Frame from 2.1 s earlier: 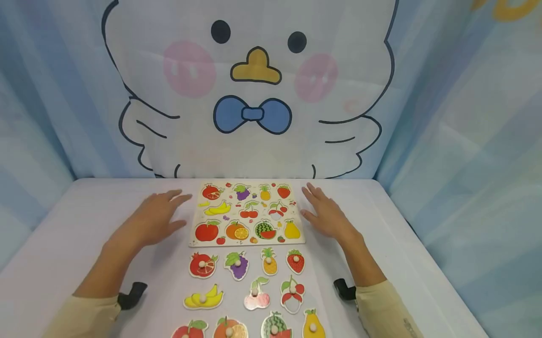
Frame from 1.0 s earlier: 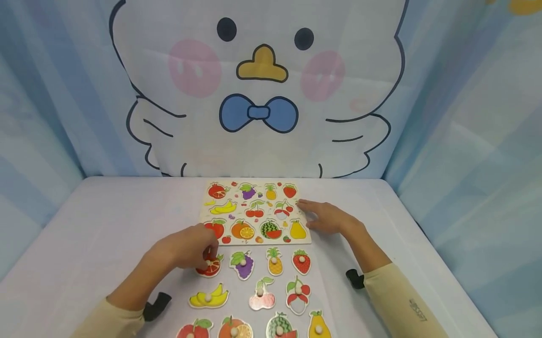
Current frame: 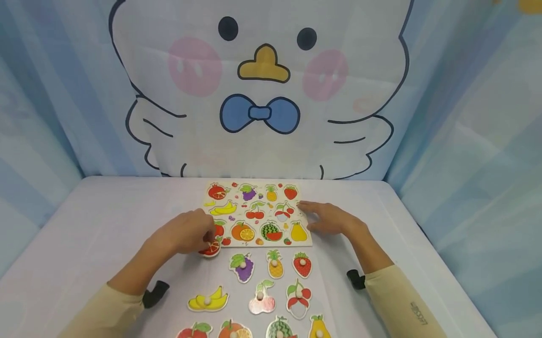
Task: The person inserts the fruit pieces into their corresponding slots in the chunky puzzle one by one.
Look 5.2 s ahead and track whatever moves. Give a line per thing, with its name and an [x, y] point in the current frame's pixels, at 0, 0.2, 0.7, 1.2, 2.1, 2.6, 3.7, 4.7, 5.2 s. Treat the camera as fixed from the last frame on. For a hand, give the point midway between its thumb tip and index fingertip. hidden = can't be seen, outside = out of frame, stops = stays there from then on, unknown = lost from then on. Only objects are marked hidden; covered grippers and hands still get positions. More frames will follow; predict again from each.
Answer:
red pomegranate puzzle piece: [209, 247] [212, 241] [215, 224] [216, 206] [219, 193] stops
left hand: [214, 247] [216, 242] [220, 223] [221, 206] [221, 192] [222, 191] [223, 195] [229, 221] [235, 236]

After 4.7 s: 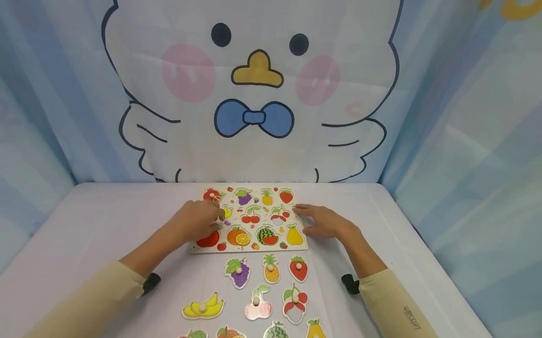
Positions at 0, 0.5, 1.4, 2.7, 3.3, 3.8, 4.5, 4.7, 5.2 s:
purple grape puzzle piece: [239, 272] [239, 272] [239, 272] [239, 273] [239, 273] [240, 272] [238, 262] [236, 256] [238, 243]
left hand: [224, 225] [231, 241] [239, 257] [245, 270] [247, 272] [247, 270] [246, 258] [244, 252] [246, 240]

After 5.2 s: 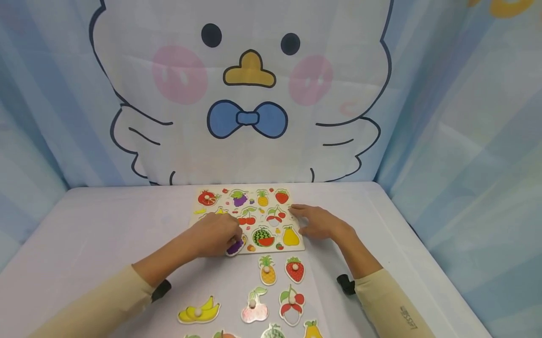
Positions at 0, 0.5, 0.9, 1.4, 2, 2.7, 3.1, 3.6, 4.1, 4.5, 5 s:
purple grape puzzle piece: [234, 245] [234, 232] [234, 221] [235, 209] [238, 202] stops
left hand: [242, 242] [242, 230] [242, 221] [243, 209] [244, 203] [245, 201] [245, 200] [245, 201] [246, 201] [246, 205] [246, 210]

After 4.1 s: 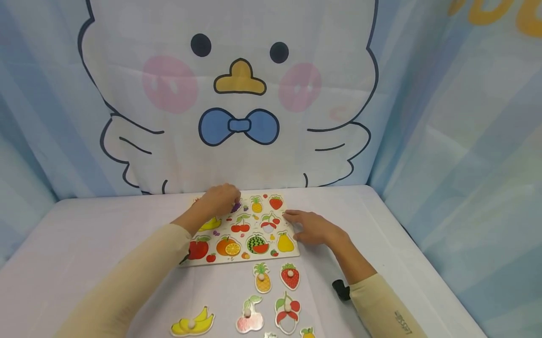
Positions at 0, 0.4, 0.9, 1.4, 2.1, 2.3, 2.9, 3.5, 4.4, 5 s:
yellow pineapple puzzle piece: [262, 278] [262, 278] [262, 278] [262, 278] [262, 278] [262, 278] [262, 278] [262, 281] [260, 270] [258, 260]
left hand: [239, 207] [240, 211] [239, 216] [243, 228] [260, 253] [263, 260] [266, 277] [266, 278] [264, 267] [264, 255]

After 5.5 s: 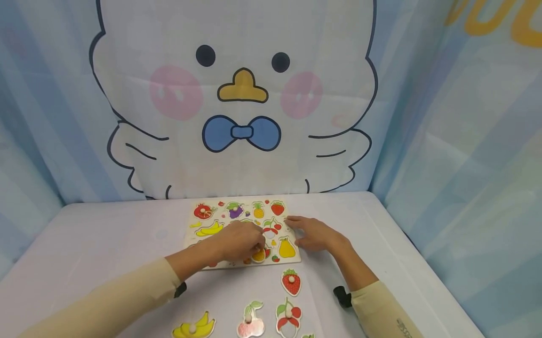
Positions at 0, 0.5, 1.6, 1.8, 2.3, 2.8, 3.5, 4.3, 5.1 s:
yellow pineapple puzzle piece: [258, 253] [257, 241] [256, 220] [256, 218] [258, 214] stops
left hand: [263, 250] [263, 238] [260, 219] [261, 216] [262, 211] [263, 208] [264, 209] [261, 214] [260, 216]

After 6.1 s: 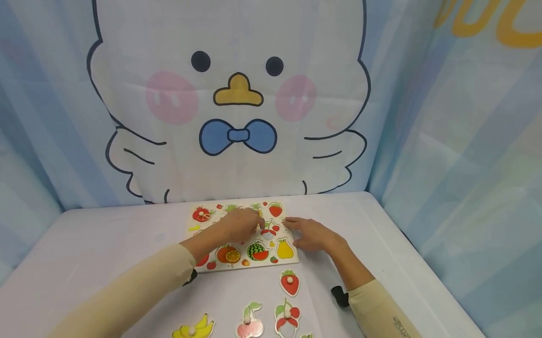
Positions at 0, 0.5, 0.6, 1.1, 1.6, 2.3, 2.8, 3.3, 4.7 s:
red strawberry puzzle piece: [290, 283] [290, 283] [290, 283] [290, 283] [290, 283] [291, 284] [290, 284] [287, 280] [272, 234]
left hand: [262, 230] [271, 244] [272, 249] [277, 260] [288, 273] [293, 278] [293, 278] [289, 274] [276, 233]

